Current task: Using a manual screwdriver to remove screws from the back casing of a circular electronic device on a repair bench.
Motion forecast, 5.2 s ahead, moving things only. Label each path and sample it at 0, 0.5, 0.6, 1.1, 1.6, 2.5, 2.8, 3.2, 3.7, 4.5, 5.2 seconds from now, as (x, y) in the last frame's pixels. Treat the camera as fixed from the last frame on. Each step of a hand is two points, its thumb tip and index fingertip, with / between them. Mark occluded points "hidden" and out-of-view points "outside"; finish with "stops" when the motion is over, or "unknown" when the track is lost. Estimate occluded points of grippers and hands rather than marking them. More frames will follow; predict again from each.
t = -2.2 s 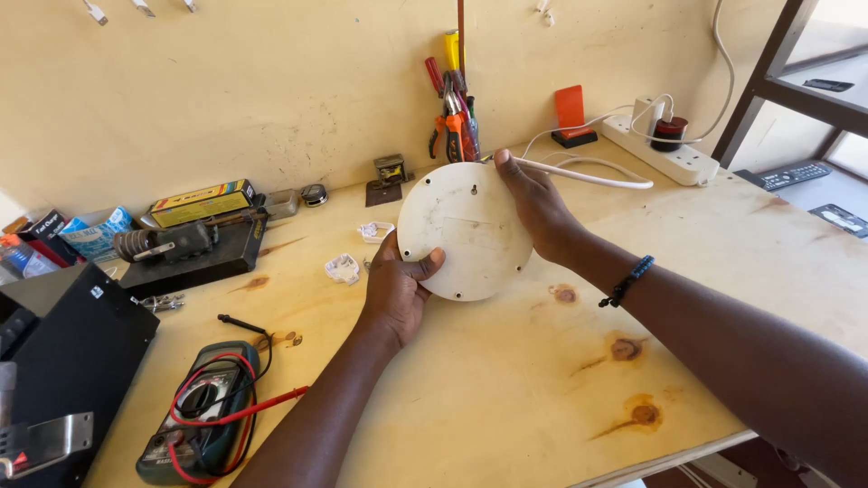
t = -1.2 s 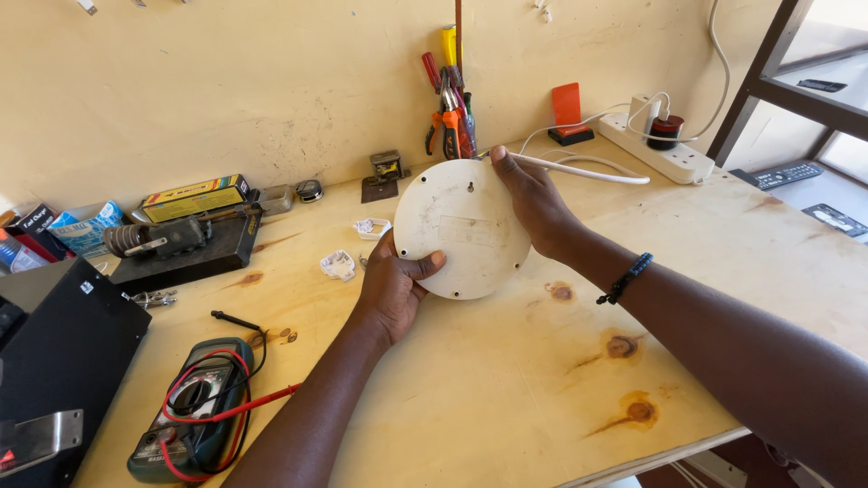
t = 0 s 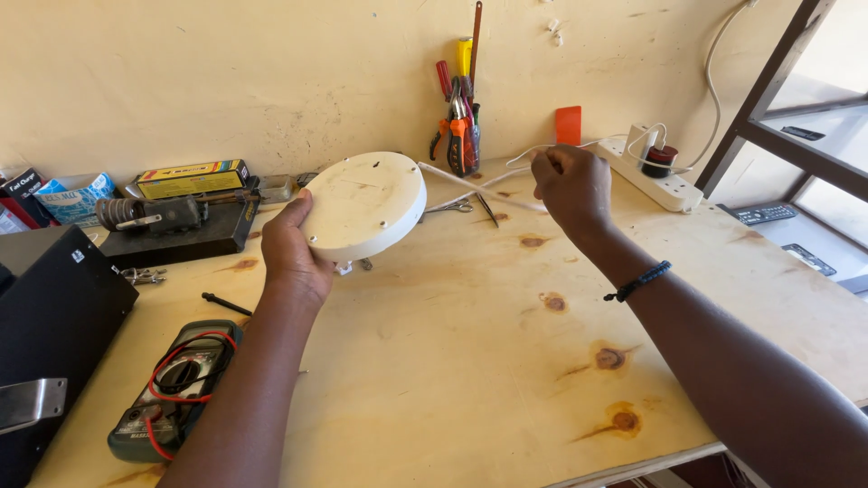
round white electronic device: (364, 206) (417, 263) (438, 285) (456, 311) (461, 320) (456, 308) stops
white power cable: (522, 183) (557, 178) (561, 175) (468, 184) stops
thin dark tweezers: (487, 209) (487, 209) (487, 209) (480, 199) (485, 138) (469, 81) (462, 92) hidden hidden hidden hidden
small metal scissors: (454, 207) (454, 207) (454, 207) (454, 207) (454, 207) (454, 207) (454, 207) (447, 210) (470, 185) (484, 100) (457, 100)
left hand: (306, 191)/(314, 190) (388, 218)/(404, 220) (414, 234)/(428, 237) (430, 245)/(431, 253) (432, 232)/(436, 251) (432, 243)/(436, 259) stops
right hand: (539, 162)/(535, 179) (531, 197)/(529, 192) (527, 192)/(522, 187) (486, 205)/(498, 209) (495, 139)/(492, 135) (471, 91)/(471, 77) (473, 95)/(469, 91) (478, 202)/(460, 209) (474, 184)/(467, 177) (493, 92)/(493, 88) (466, 88)/(471, 98)

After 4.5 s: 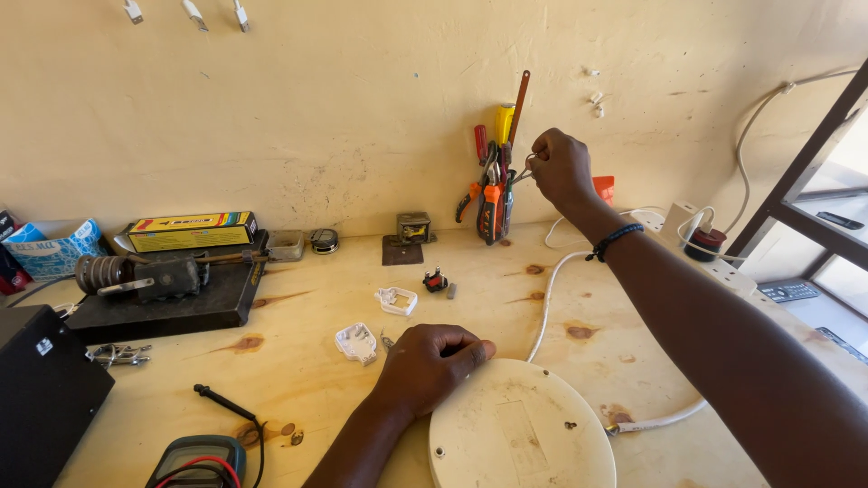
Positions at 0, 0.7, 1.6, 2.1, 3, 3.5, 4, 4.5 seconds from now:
round white electronic device: (521, 431) (522, 428) (522, 442) (526, 453) (536, 470) (505, 440) (483, 421) (483, 422)
white power cable: (549, 291) (549, 291) (549, 291) (685, 296) (748, 322) stops
small metal scissors: (526, 169) (500, 169) (522, 183) (538, 193) stops
red-handled screwdriver: (481, 145) (481, 145) (476, 147) (537, 331) (565, 226) (558, 260) (530, 254) (554, 247)
left hand: (490, 346)/(489, 361) (490, 346)/(487, 360) (493, 356)/(494, 362) (501, 359)/(503, 360) outside/(503, 365) (525, 434)/(479, 346) (504, 412)/(456, 336) (527, 440)/(450, 346)
right hand: (535, 161)/(536, 157) (509, 156)/(515, 167) (472, 143)/(462, 139) (538, 343)/(517, 339) (546, 232)/(543, 211) (538, 193)/(557, 200) (511, 191)/(528, 194) (526, 190)/(531, 189)

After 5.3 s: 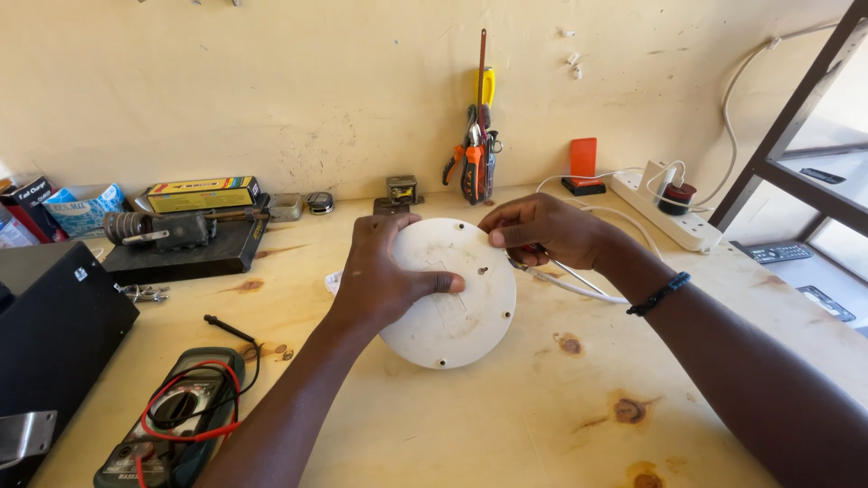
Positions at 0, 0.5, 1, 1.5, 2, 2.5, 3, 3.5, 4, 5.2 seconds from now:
round white electronic device: (445, 293) (451, 277) (453, 327) (457, 355) stops
red-handled screwdriver: (553, 262) (552, 253) (528, 163) (479, 196) (473, 198) (462, 200) (464, 206) (464, 204) (462, 200) (455, 200)
left hand: (462, 285)/(413, 222) (463, 276)/(425, 201) (458, 288)/(441, 252) (469, 314)/(438, 301) (466, 314)/(459, 283) (459, 315)/(454, 283) (459, 315)/(454, 282) (459, 315)/(454, 282) (459, 316)/(456, 284) (465, 239)/(470, 232)
right hand: (492, 243)/(479, 238) (500, 234)/(483, 216) (524, 104)/(525, 102) (469, 143)/(470, 144) (463, 146)/(463, 149) (443, 174)/(444, 163) (458, 189)/(447, 182) (442, 165)/(445, 177) (453, 190)/(438, 160) (440, 171)/(421, 155)

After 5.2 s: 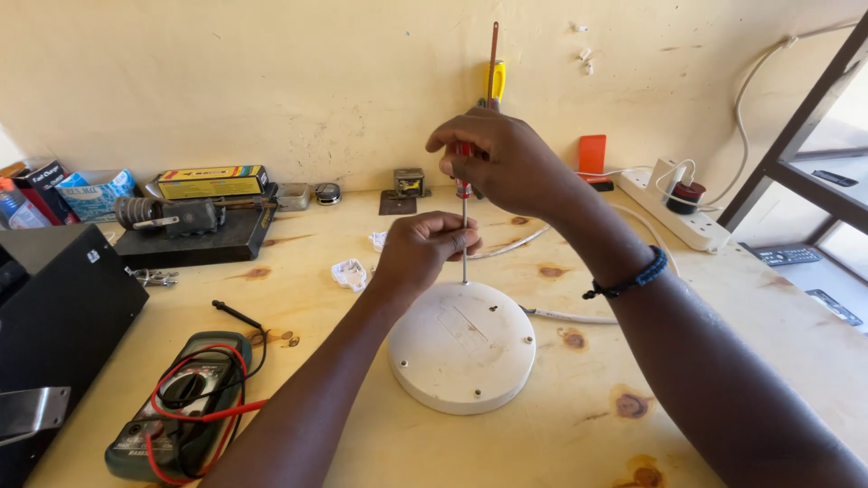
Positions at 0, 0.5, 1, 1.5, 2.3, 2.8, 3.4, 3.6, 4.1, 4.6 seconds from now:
left hand: (473, 234)/(478, 227) (485, 230)/(472, 224) (473, 190)/(459, 185) (489, 198)/(455, 195) (484, 188)/(466, 183) (484, 200)/(474, 199) (480, 201)/(485, 201) (477, 220)/(487, 195) (437, 259)/(455, 259) (441, 297)/(447, 293)
right hand: (450, 165)/(431, 150) (464, 162)/(448, 149) (470, 166)/(447, 127) (462, 164)/(443, 141) (481, 147)/(464, 140) (468, 156)/(452, 144) (475, 172)/(457, 153) (480, 173)/(463, 159) (474, 170)/(464, 151) (458, 179)/(467, 149)

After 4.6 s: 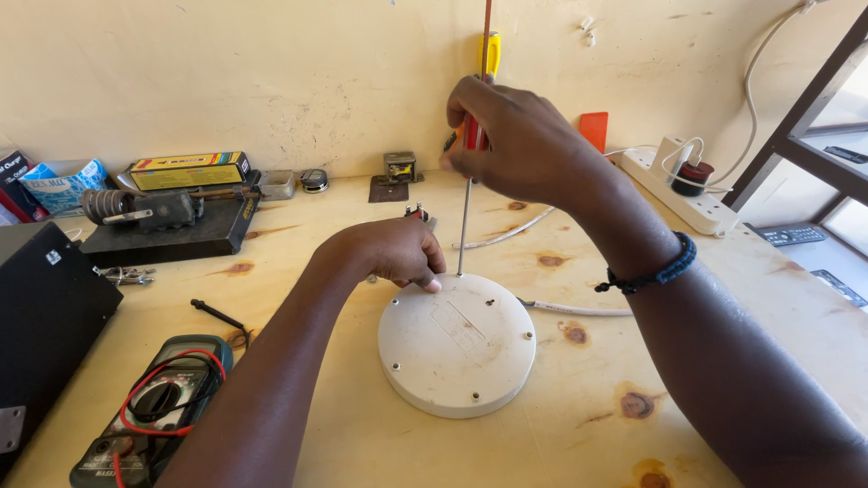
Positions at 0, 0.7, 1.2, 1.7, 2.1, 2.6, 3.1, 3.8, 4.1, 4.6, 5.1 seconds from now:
round white electronic device: (457, 344) (456, 344) (458, 342) (457, 343) (456, 335) (443, 270) (464, 269) (466, 256) (456, 255) (452, 262) (470, 296)
red-handled screwdriver: (469, 179) (472, 174) (435, 178) (484, 154) (504, 124) (542, 92) (532, 87) (507, 112) (483, 118) (459, 133) (429, 164)
left hand: (436, 290)/(442, 285) (431, 289)/(438, 287) (391, 294)/(408, 297) (469, 340)/(442, 276) (466, 320)/(442, 299) (443, 251)/(456, 196) (459, 244)/(465, 189) (457, 234)/(464, 176) (448, 227)/(450, 180) (445, 231)/(445, 192) (451, 264)/(451, 237)
right hand: (451, 162)/(461, 127) (471, 152)/(451, 122) (429, 158)/(424, 124) (487, 128)/(474, 100) (505, 104)/(500, 57) (544, 67)/(542, 25) (533, 58)/(548, 10) (508, 79)/(522, 42) (478, 95)/(490, 51) (460, 113)/(460, 80) (401, 127)/(416, 136)

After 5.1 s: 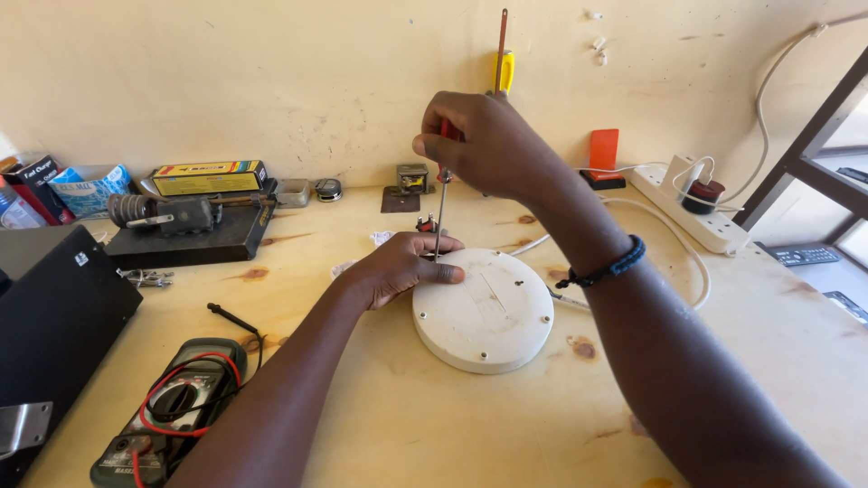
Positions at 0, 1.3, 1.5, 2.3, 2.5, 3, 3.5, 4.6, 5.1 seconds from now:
round white electronic device: (483, 309) (453, 309) stops
red-handled screwdriver: (445, 179) (437, 193) (439, 186) (414, 185) (424, 182) (434, 198) (439, 203) (442, 192) (435, 198)
left hand: (463, 276)/(463, 250) (447, 194)/(454, 191) (449, 187)/(455, 181) (442, 170)/(392, 177) (426, 159)/(443, 158) (444, 182)/(434, 175) (447, 194)/(445, 165) (434, 179)/(452, 188) (446, 193)/(450, 196)
right hand: (419, 144)/(432, 152) (392, 57)/(395, 112) (433, 11)/(405, 60) (393, 117)/(405, 127) (410, 120)/(404, 130) (402, 143)/(409, 153) (413, 145)/(445, 141) (418, 134)/(445, 144) (429, 157)/(419, 160)

